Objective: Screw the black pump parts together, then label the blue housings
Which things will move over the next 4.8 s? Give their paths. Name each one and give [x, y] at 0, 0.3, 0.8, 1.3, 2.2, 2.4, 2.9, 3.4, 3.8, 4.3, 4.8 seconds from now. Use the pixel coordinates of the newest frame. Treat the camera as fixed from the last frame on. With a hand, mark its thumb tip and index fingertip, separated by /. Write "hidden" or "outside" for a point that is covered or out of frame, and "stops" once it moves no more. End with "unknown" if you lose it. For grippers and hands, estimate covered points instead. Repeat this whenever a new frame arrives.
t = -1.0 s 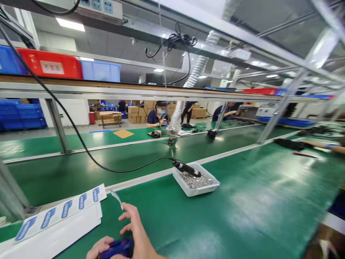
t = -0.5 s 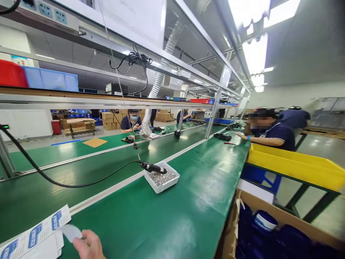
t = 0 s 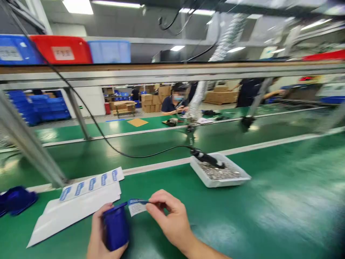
blue plastic housing: [116, 227] [118, 231] [119, 233] [119, 233] [118, 233] [118, 233] [118, 233] [118, 234] [118, 232] [120, 224] [126, 228]
blue and white label sticker: [138, 206] [133, 222] [133, 226] [130, 231] [128, 232] [128, 233] [128, 232] [128, 233] [128, 230] [128, 230] [137, 237]
left hand: [125, 234]/[109, 209] [123, 244]/[112, 210] [127, 243]/[116, 211] [127, 246]/[116, 211] [127, 245]/[117, 212] [127, 245]/[117, 211] [127, 246]/[117, 212] [127, 247]/[118, 212] [129, 243]/[117, 211] [128, 235]/[115, 207] [127, 239]/[126, 216]
right hand: [146, 203]/[147, 206] [136, 214]/[141, 218] [137, 221]/[144, 223] [133, 225]/[140, 227] [131, 225]/[140, 228] [131, 225]/[140, 229] [130, 225]/[139, 229] [129, 225]/[139, 229] [131, 219]/[139, 228] [144, 203]/[149, 214] [125, 232]/[129, 209]

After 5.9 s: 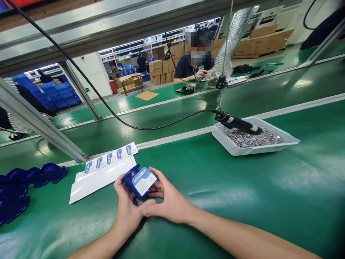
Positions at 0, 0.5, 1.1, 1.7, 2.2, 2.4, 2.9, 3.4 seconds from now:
blue plastic housing: [139, 182] [144, 190] [142, 195] [141, 196] [143, 201] stops
blue and white label sticker: [144, 181] [148, 188] [146, 194] [146, 195] [148, 202] [151, 205] [147, 202] [147, 206]
left hand: [152, 197]/[126, 176] [144, 201]/[134, 176] [144, 201]/[137, 190] [147, 202]/[135, 195] [148, 198]/[138, 180] [149, 199]/[142, 182] [139, 184]/[138, 178] [140, 190]/[139, 184]
right hand: [142, 206]/[148, 169] [157, 205]/[146, 178] [148, 207]/[143, 178] [149, 207]/[143, 182] [149, 203]/[145, 187] [148, 197]/[148, 194] [145, 220]/[148, 194] [143, 200]/[150, 195]

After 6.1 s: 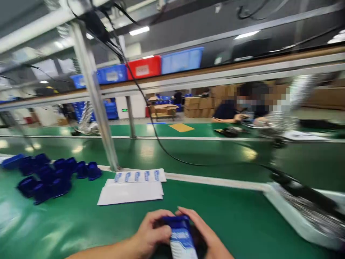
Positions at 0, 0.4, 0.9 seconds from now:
left hand: [174, 233]/[177, 222] [179, 229]/[177, 222] [188, 251]/[175, 215]

